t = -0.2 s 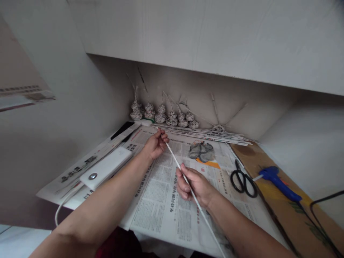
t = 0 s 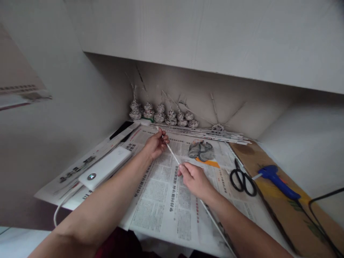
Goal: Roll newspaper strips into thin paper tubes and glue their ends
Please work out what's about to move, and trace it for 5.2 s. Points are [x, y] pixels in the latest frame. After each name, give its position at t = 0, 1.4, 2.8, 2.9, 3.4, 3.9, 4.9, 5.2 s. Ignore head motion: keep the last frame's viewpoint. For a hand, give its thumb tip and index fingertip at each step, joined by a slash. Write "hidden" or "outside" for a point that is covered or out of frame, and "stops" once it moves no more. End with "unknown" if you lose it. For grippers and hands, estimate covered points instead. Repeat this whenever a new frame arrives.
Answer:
thin rolled paper tube: [197, 195] [198, 196] [200, 191] [200, 191] [197, 187] [196, 188] [190, 191] [194, 191]
left hand: [162, 128]/[163, 133] [172, 134]/[173, 140] [166, 133]/[169, 131] [166, 132]/[169, 131] [161, 130]/[164, 129] [159, 129]/[163, 129] stops

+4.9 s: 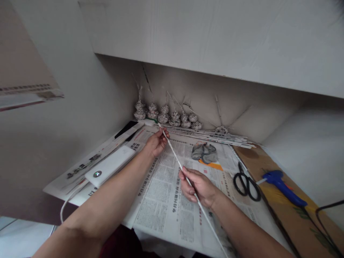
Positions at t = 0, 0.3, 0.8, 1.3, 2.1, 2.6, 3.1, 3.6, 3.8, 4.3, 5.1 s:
thin rolled paper tube: [193, 192] [197, 192] [196, 192] [198, 198] [205, 201] [207, 203] [208, 203] [211, 205] [215, 209] [216, 215] [212, 216]
left hand: [161, 129]/[165, 129] [162, 129]/[166, 129] [165, 130]/[169, 131] [172, 135]/[175, 136] [183, 143]/[186, 145] [187, 146]/[190, 149] [189, 150]/[192, 151] [192, 155]/[193, 155] [197, 158]/[197, 159] [200, 164]/[200, 163] [200, 166]/[198, 162]
right hand: [184, 165]/[182, 178] [185, 165]/[183, 177] [184, 165]/[182, 177] [184, 164]/[183, 174] [188, 161]/[187, 169] [192, 157]/[193, 168] [191, 158]/[192, 168] [195, 154]/[193, 161] [194, 156]/[196, 156] [196, 156]/[197, 160] [196, 155]/[198, 161]

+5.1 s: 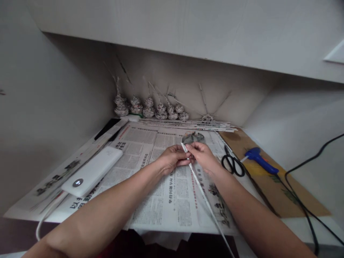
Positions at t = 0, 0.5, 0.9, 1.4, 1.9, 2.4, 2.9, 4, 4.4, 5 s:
thin rolled paper tube: [206, 199] [205, 200] [206, 203] [204, 199] [207, 188] [205, 188] [203, 189] [202, 182] stops
blue hot glue gun: [258, 158] [258, 158] [258, 158] [254, 153] [199, 135] [219, 140] [204, 139] [193, 147] stops
left hand: [190, 155]/[189, 151] [187, 149]/[188, 148] [184, 148]/[183, 146] [185, 149]/[185, 146] [181, 146]/[178, 142] [180, 145]/[177, 142] [180, 144]/[176, 141] [178, 141]/[176, 137] stops
right hand: [186, 145]/[189, 150] [187, 144]/[188, 148] [213, 146]/[212, 146] [252, 159]/[259, 151] [205, 141]/[204, 129] [227, 141]/[223, 132] [202, 146]/[202, 139] [195, 156]/[193, 150] stops

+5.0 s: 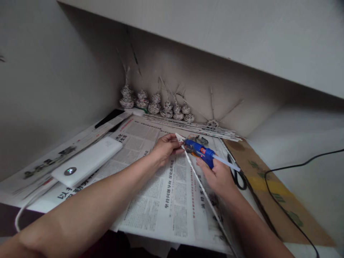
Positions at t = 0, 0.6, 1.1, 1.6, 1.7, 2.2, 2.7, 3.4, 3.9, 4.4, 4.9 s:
thin rolled paper tube: [204, 191] [206, 193] [208, 200] [209, 204] [207, 202] [204, 198] [210, 196] stops
blue hot glue gun: [202, 152] [206, 150] [260, 163] [261, 168] [257, 167] [262, 171] stops
left hand: [183, 143]/[181, 138] [184, 143]/[182, 138] [184, 143]/[181, 140] [186, 146]/[184, 144] [185, 146]/[184, 144] [183, 146]/[183, 143] [184, 144]/[186, 143] [182, 142]/[184, 141] [182, 142]/[184, 140] stops
right hand: [199, 160]/[199, 155] [205, 157]/[205, 151] [257, 168]/[261, 164] [266, 175]/[270, 168] [258, 166]/[263, 161] [184, 157]/[186, 163] [190, 152]/[185, 161] [187, 154]/[187, 161] [191, 151]/[190, 162] [189, 152]/[187, 163] [189, 153]/[187, 163]

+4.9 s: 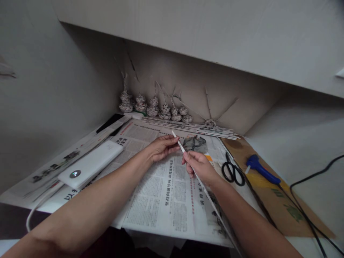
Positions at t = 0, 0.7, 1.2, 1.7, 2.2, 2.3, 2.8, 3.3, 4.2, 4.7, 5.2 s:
thin rolled paper tube: [205, 191] [205, 191] [200, 191] [201, 190] [207, 192] [199, 191] [212, 192] [202, 121] hidden hidden hidden
crumpled grey cloth: [195, 144] [195, 144] [195, 144] [195, 144] [195, 144] [195, 144] [195, 144] [195, 144] [186, 148] [188, 148] [192, 144]
left hand: [178, 140]/[179, 139] [176, 137]/[177, 137] [177, 138]/[179, 137] [176, 137]/[180, 136] [172, 133]/[174, 135] [168, 130]/[170, 132] [162, 127]/[163, 129] [176, 144]/[173, 147] [185, 158]/[187, 146] [181, 150]/[182, 151] [186, 145]/[182, 146]
right hand: [186, 152]/[185, 162] [185, 152]/[184, 163] [185, 152]/[182, 163] [187, 152]/[188, 163] [188, 152]/[188, 164] [186, 155]/[185, 166] [211, 140]/[211, 147] [213, 124]/[208, 124] [186, 149]/[188, 146] [187, 153]/[185, 148] [196, 146]/[194, 142]

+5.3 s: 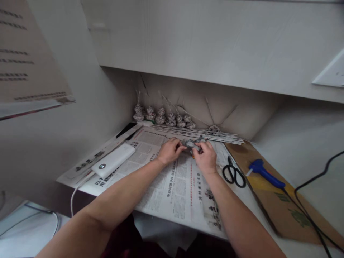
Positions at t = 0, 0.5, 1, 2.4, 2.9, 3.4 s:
flat newspaper strip: hidden hidden [113, 145] hidden [179, 134] [188, 187]
left hand: [186, 147]/[182, 149] [171, 137]/[167, 139] [123, 138]/[120, 135] unknown
right hand: [195, 148]/[194, 145] [202, 150]/[204, 144] [195, 153]/[200, 146] [190, 150]/[190, 151] [198, 145]/[174, 160] [197, 146]/[190, 148]

